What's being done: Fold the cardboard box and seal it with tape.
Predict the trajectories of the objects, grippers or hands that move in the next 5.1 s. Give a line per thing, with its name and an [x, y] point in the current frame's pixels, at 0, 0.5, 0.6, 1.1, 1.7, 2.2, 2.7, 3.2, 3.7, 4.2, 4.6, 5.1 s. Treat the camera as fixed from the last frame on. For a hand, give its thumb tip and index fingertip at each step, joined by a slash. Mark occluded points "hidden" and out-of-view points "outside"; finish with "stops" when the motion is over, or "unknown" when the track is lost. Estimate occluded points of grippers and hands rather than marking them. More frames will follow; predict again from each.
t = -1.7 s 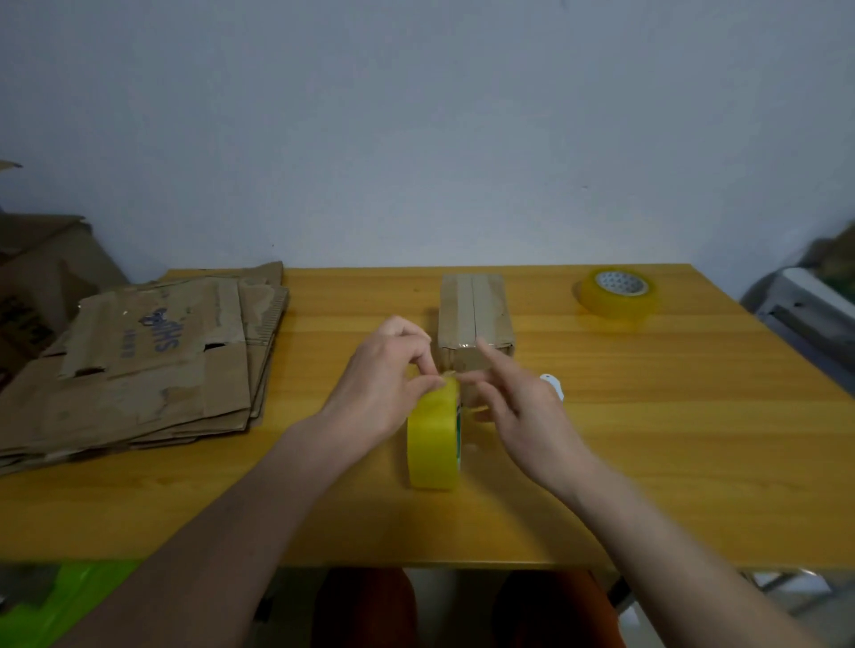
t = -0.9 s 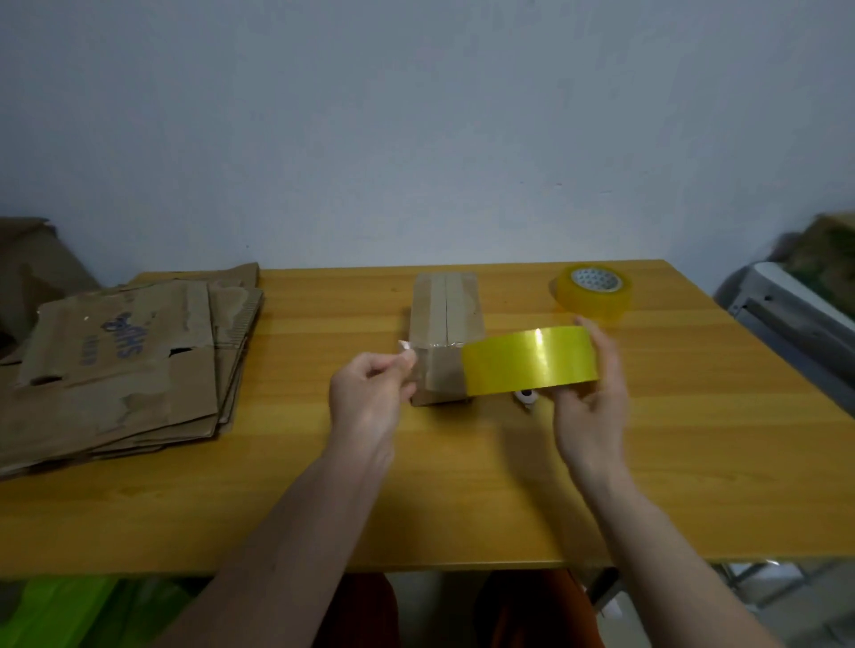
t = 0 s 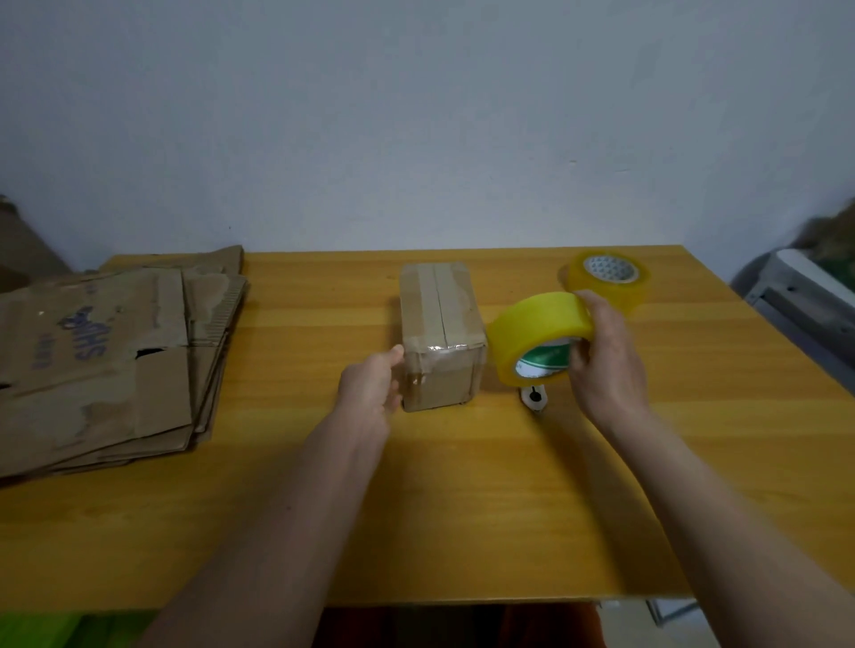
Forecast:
yellow tape roll with green core: [540, 338] [510, 353] [494, 358] [451, 406] [438, 417] [438, 417] [438, 417] [444, 427] [442, 428] [442, 428] [438, 433] [398, 448]
small cardboard box: [442, 334] [416, 329] [411, 326] [426, 311] [436, 306] stops
small white box cutter: [534, 395] [534, 395] [534, 395] [534, 395] [528, 389] [511, 369] [420, 311] [414, 334] [425, 335] [477, 389] [467, 384] [467, 384]
left hand: [402, 350]/[405, 358] [370, 338]/[392, 313] [377, 326]/[393, 330] [425, 338]/[410, 305] [429, 332]/[412, 290] [412, 342]/[416, 297] [410, 347]/[341, 310] [410, 370]/[411, 368] [411, 371]/[416, 373] [415, 368]/[414, 371] [413, 368]/[410, 373] [399, 369]/[393, 376]
right hand: [578, 338]/[579, 289] [541, 362]/[550, 317] [518, 371]/[528, 325] [445, 407]/[452, 375] [515, 353]/[523, 385] [510, 384]/[512, 374] [419, 317]/[421, 308] [419, 343]/[410, 336] [439, 342]/[426, 336] [477, 383]/[479, 380] [407, 335]/[385, 305] [406, 318]/[394, 287]

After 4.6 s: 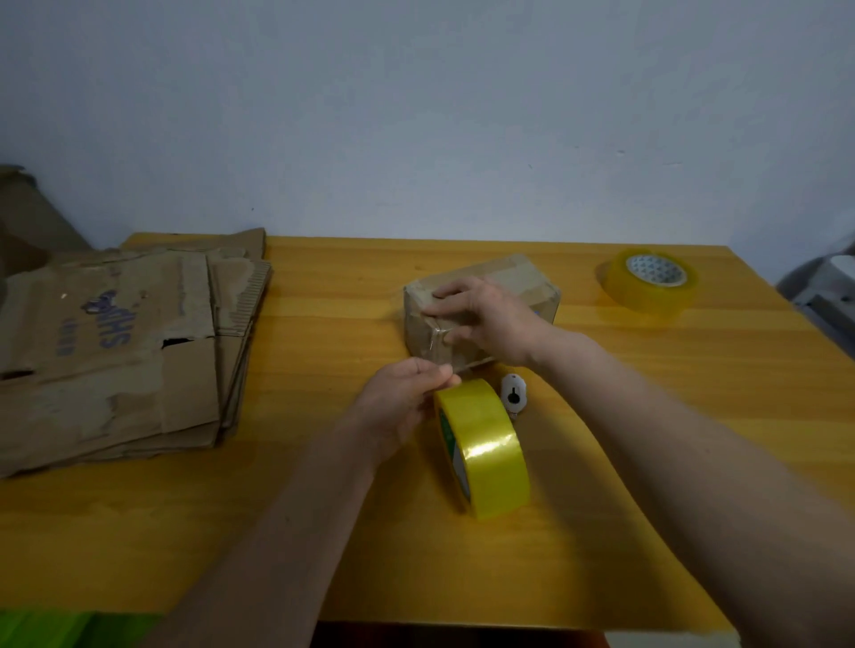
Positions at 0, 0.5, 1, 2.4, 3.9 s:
yellow tape roll with green core: [481, 446] [443, 462] [526, 458] [610, 434] [669, 442]
small cardboard box: [481, 310] [482, 309] [484, 312] [484, 312] [413, 374]
left hand: [453, 373]/[450, 379] [441, 375]/[436, 383] [510, 398]/[493, 387] [591, 379]/[605, 386] [390, 377]/[396, 348]
right hand: [445, 336]/[423, 303] [447, 319]/[435, 285] [505, 374]/[515, 392] [606, 431]/[642, 357] [466, 348]/[437, 336]

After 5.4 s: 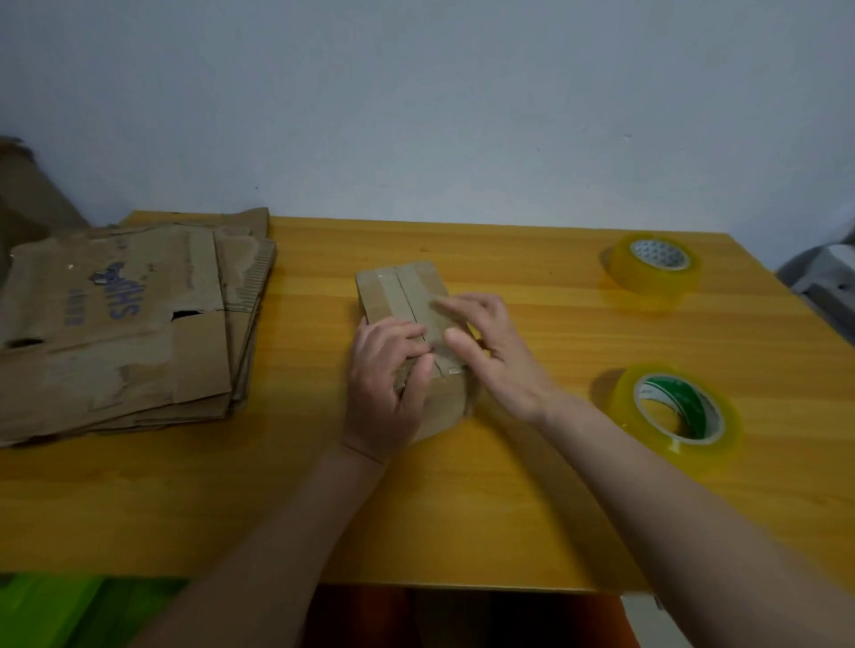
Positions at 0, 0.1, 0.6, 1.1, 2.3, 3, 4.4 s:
small cardboard box: [413, 345] [411, 343] [420, 338] [411, 340] [423, 379] [512, 360] [525, 362]
left hand: [417, 344]/[424, 349] [410, 339]/[421, 345] [395, 329]/[416, 337] [430, 345]/[401, 334] [454, 336]/[425, 299] [528, 372]/[567, 332] [608, 437]/[608, 409]
right hand: [446, 330]/[435, 305] [433, 341]/[422, 310] [445, 381]/[429, 302] [409, 403]/[435, 300] [479, 347]/[472, 358] [563, 317]/[552, 302] [657, 463]/[659, 415]

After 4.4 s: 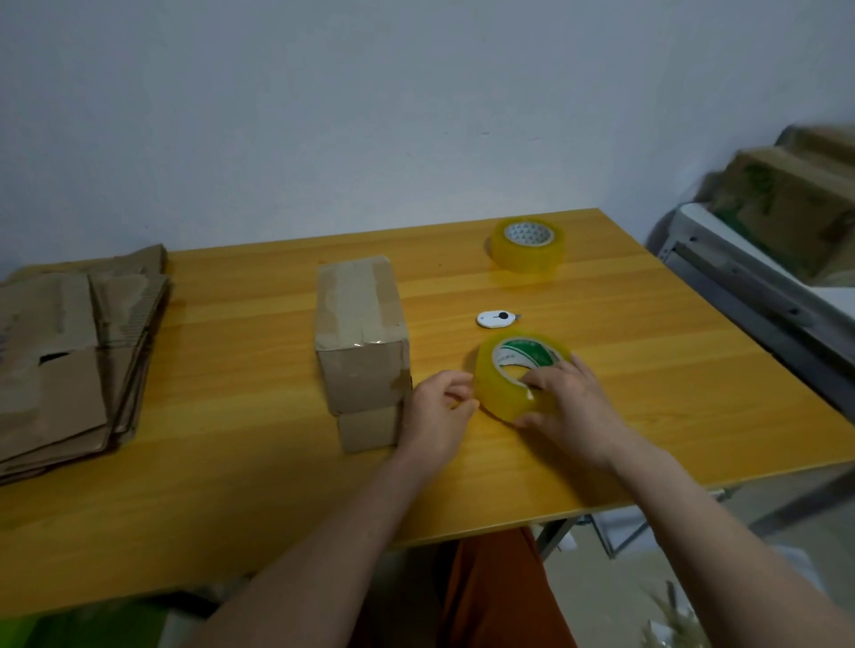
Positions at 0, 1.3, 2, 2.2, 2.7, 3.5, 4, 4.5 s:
yellow tape roll with green core: [522, 375] [518, 296] [503, 301] [494, 318] [497, 336] [452, 361] [489, 337] [447, 375]
small cardboard box: [362, 347] [362, 347] [362, 347] [362, 347] [362, 347] [362, 347] [353, 338] [363, 327]
left hand: [474, 400]/[473, 376] [413, 287]/[413, 306] [323, 338]/[326, 332] [315, 346]/[318, 354] [282, 335]/[276, 345] [306, 351]/[316, 366] [306, 350]/[318, 324] [402, 326]/[343, 294]
right hand: [513, 414]/[514, 373] [513, 314]/[552, 276] [518, 315]/[529, 268] [514, 326]/[520, 284] [520, 330]/[529, 297] [442, 369]/[437, 288] [402, 362]/[376, 303] [424, 364]/[393, 295]

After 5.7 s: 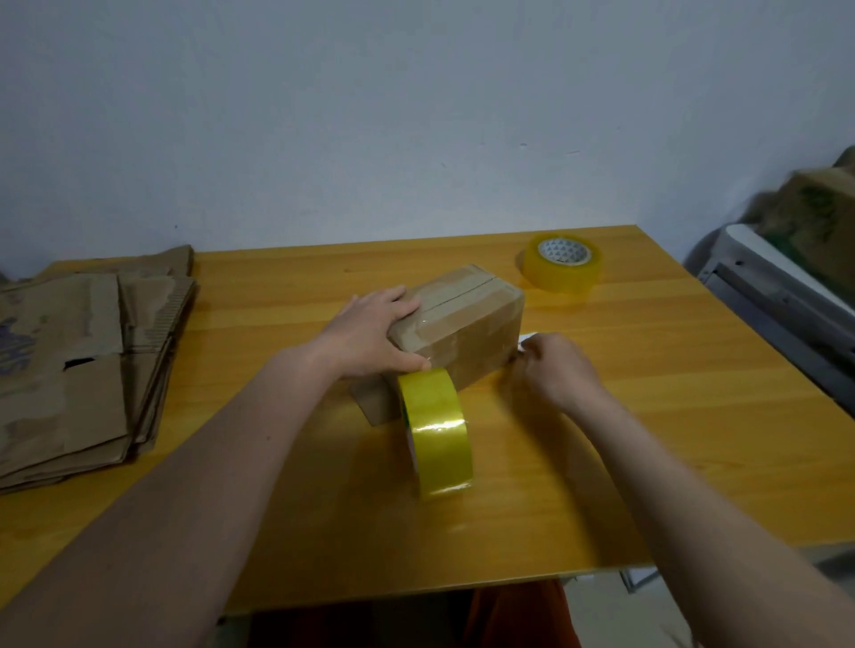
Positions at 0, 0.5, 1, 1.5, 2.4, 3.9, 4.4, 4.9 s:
yellow tape roll with green core: [436, 432] [436, 432] [436, 432] [440, 430] [439, 438] [435, 444] [432, 451] [424, 452]
small white box cutter: [526, 342] [537, 359] [467, 316] [431, 336] [418, 346] [482, 419] stops
left hand: [430, 365]/[419, 293] [423, 364]/[430, 295] [431, 366]/[408, 283] [460, 393]/[410, 375] [403, 382]/[400, 381] [416, 380]/[400, 381] [408, 386]/[400, 386] [384, 392]/[367, 394]
right hand: [528, 353]/[520, 358] [542, 358]/[545, 352] [458, 315]/[464, 314] [424, 333]/[433, 342] [405, 345]/[410, 341] [481, 380]/[505, 367] [396, 358]/[377, 313] [411, 345]/[388, 314]

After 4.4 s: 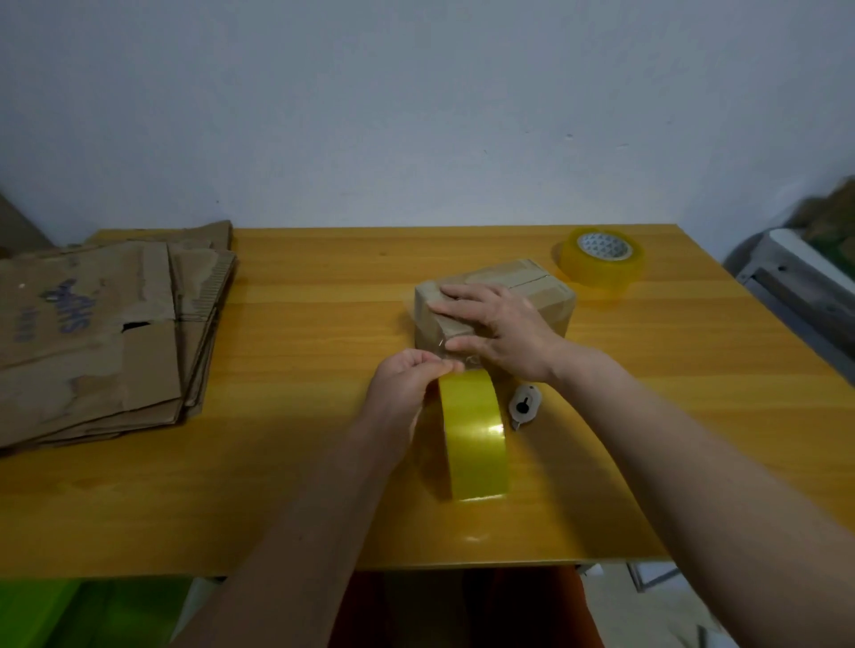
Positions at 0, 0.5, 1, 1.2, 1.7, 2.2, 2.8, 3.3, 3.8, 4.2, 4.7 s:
yellow tape roll with green core: [472, 434] [466, 434] [478, 434] [475, 436] [471, 431] [477, 427] [614, 403] [649, 413] stops
small cardboard box: [494, 318] [498, 313] [498, 313] [498, 313] [498, 313] [498, 313] [510, 328] [475, 339] [417, 352] [416, 351] [409, 351]
left hand: [454, 368]/[447, 367] [434, 371]/[418, 372] [474, 392]/[443, 366] [470, 389]/[439, 361] [445, 370]/[445, 349] [452, 365]/[453, 369] [482, 272]/[500, 284] [426, 311]/[435, 299] [378, 333]/[393, 318] [413, 385]/[394, 318] [415, 430]/[394, 320]
right hand: [444, 340]/[426, 294] [463, 328]/[442, 296] [459, 357]/[462, 368] [462, 355]/[455, 362] [462, 343]/[455, 362] [482, 345]/[499, 294] [617, 406]/[617, 347] [497, 312]/[515, 284] [463, 310]/[421, 307] [424, 372]/[421, 324] [390, 382]/[423, 323]

